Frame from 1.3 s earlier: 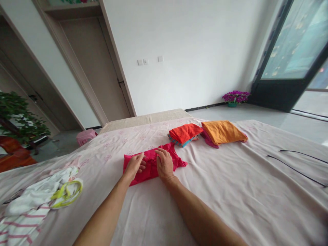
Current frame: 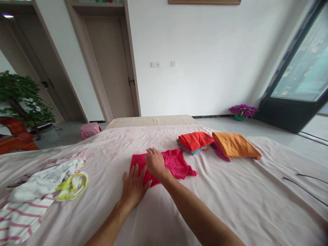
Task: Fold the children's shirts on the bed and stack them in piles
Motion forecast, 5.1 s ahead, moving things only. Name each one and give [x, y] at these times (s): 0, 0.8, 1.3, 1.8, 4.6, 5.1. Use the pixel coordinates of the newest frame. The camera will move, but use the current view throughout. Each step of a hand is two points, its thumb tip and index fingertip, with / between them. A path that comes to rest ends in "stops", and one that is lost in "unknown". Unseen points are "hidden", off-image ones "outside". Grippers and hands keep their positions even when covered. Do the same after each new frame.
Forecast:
magenta pink child's shirt: [164, 166] [158, 171] [169, 172] [182, 162] hidden [237, 141]
left hand: [149, 180]/[145, 167] [141, 167]/[139, 165] [157, 162]/[158, 153] [176, 166]/[172, 155] [141, 172]/[143, 171] [141, 172]/[142, 170]
right hand: [147, 156]/[148, 150] [160, 167]/[159, 160] [162, 156]/[161, 156] [188, 154]/[183, 148] unknown

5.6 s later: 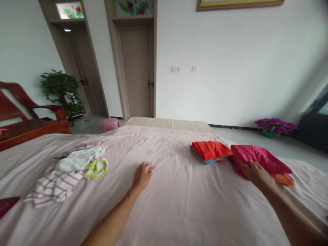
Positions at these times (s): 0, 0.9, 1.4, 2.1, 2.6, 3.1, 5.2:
white Daisy Duck shirt with yellow trim: [84, 162] [90, 159] [131, 123] [145, 170] [142, 171] [145, 173] [156, 180]
left hand: [150, 171]/[155, 168] [79, 146]/[78, 148] [105, 110]/[109, 110] [142, 162]/[143, 159] [123, 158]/[123, 159] [141, 157]/[140, 155] unknown
right hand: [244, 163]/[244, 161] [196, 182]/[192, 175] [197, 183]/[192, 176] [165, 162]/[165, 154] [172, 172]/[168, 171] [174, 172]/[171, 167] [179, 142]/[181, 138]

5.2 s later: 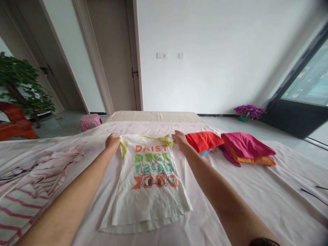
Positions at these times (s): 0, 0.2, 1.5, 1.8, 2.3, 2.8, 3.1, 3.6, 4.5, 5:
white Daisy Duck shirt with yellow trim: [150, 179] [148, 181] [149, 187] [147, 188] [145, 187] [144, 186] [142, 188] [143, 184] [145, 191] [152, 185]
right hand: [172, 136]/[173, 132] [166, 153]/[166, 145] [184, 221]/[182, 198] [188, 214]/[184, 197] [162, 231]/[164, 196] [190, 202]/[180, 194] [181, 217]/[174, 198] [190, 213]/[180, 205] [193, 217]/[187, 205] unknown

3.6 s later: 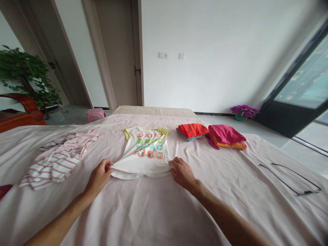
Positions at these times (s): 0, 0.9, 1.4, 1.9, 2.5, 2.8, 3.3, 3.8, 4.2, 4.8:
white Daisy Duck shirt with yellow trim: [146, 152] [146, 155] [151, 156] [151, 154] [149, 157] stops
left hand: [111, 168]/[112, 166] [112, 175]/[111, 176] [149, 156]/[148, 147] [148, 158]/[147, 148] [136, 131]/[137, 132] [136, 130]/[134, 128] [128, 125]/[129, 126] unknown

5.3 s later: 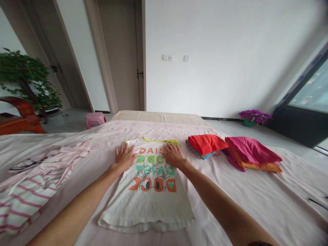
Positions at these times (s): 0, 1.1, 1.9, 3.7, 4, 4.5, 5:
white Daisy Duck shirt with yellow trim: [150, 180] [148, 187] [147, 190] hidden [147, 183] [148, 186] [151, 185]
left hand: [137, 154]/[135, 146] [95, 228]/[102, 225] [124, 196]/[125, 199] unknown
right hand: [162, 154]/[163, 147] [191, 224]/[186, 224] [176, 205]/[168, 200] [148, 145]/[145, 145] [141, 143]/[141, 144] [139, 140]/[139, 139] [126, 147]/[126, 146]

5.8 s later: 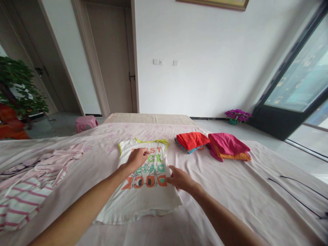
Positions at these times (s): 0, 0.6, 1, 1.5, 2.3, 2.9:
white Daisy Duck shirt with yellow trim: [143, 178] [143, 178] [143, 176] [143, 159] [142, 159] [139, 165]
left hand: [147, 155]/[150, 155] [143, 162]/[151, 160] [89, 219]/[103, 215] [117, 156]/[118, 156] [109, 178]/[113, 176] [116, 153]/[117, 154]
right hand: [166, 180]/[167, 172] [179, 190]/[168, 181] [178, 188]/[167, 189] [168, 154]/[168, 161] [173, 171]/[166, 173] [165, 151]/[160, 146]

